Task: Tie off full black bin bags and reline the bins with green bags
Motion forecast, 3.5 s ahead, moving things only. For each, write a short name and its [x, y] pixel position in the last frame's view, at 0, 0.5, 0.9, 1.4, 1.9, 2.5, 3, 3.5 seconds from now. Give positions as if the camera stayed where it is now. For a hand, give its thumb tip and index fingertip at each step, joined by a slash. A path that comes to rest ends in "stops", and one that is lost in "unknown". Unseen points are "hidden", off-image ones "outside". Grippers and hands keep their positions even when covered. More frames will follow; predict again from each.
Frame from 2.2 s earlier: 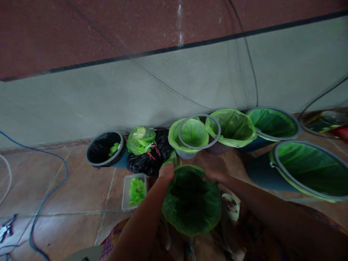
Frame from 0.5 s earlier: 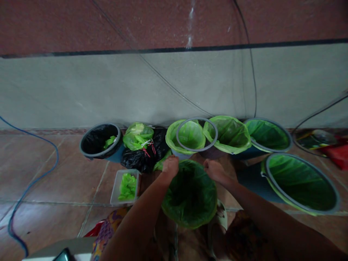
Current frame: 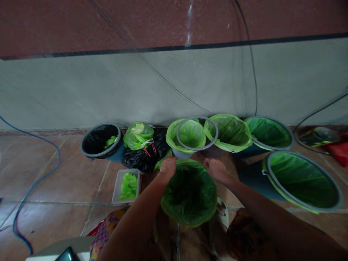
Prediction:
green bin liner bag: [189, 193] [191, 192] [191, 192] [190, 192] [190, 191] [191, 192] [184, 183] [182, 185]
small round waste bin: [189, 195] [189, 195] [189, 195] [189, 195] [189, 195] [189, 195] [184, 185] [183, 187]
left hand: [173, 164]/[175, 162] [178, 161]/[178, 160] [183, 162]/[183, 161] [177, 162]/[178, 163] [176, 168]/[175, 164] [177, 162]/[178, 163] unknown
right hand: [208, 168]/[205, 168] [207, 158]/[204, 160] [204, 166]/[203, 169] [206, 172]/[201, 171] [201, 158]/[199, 160] [195, 165]/[194, 163] [198, 170]/[198, 167] unknown

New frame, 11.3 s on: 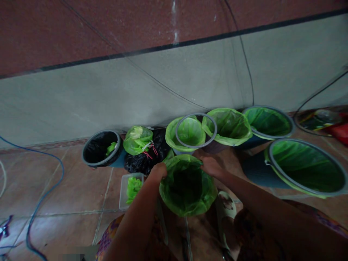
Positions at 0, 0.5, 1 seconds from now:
right hand: [202, 167]/[201, 164] [204, 165]/[202, 165] [203, 146]/[202, 148]

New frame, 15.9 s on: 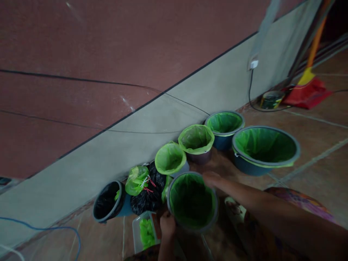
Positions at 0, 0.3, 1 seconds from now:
green bin liner bag: hidden [212, 181] [221, 170]
small round waste bin: hidden [212, 184] [221, 173]
grey plastic bin rim ring: hidden [212, 181] [221, 169]

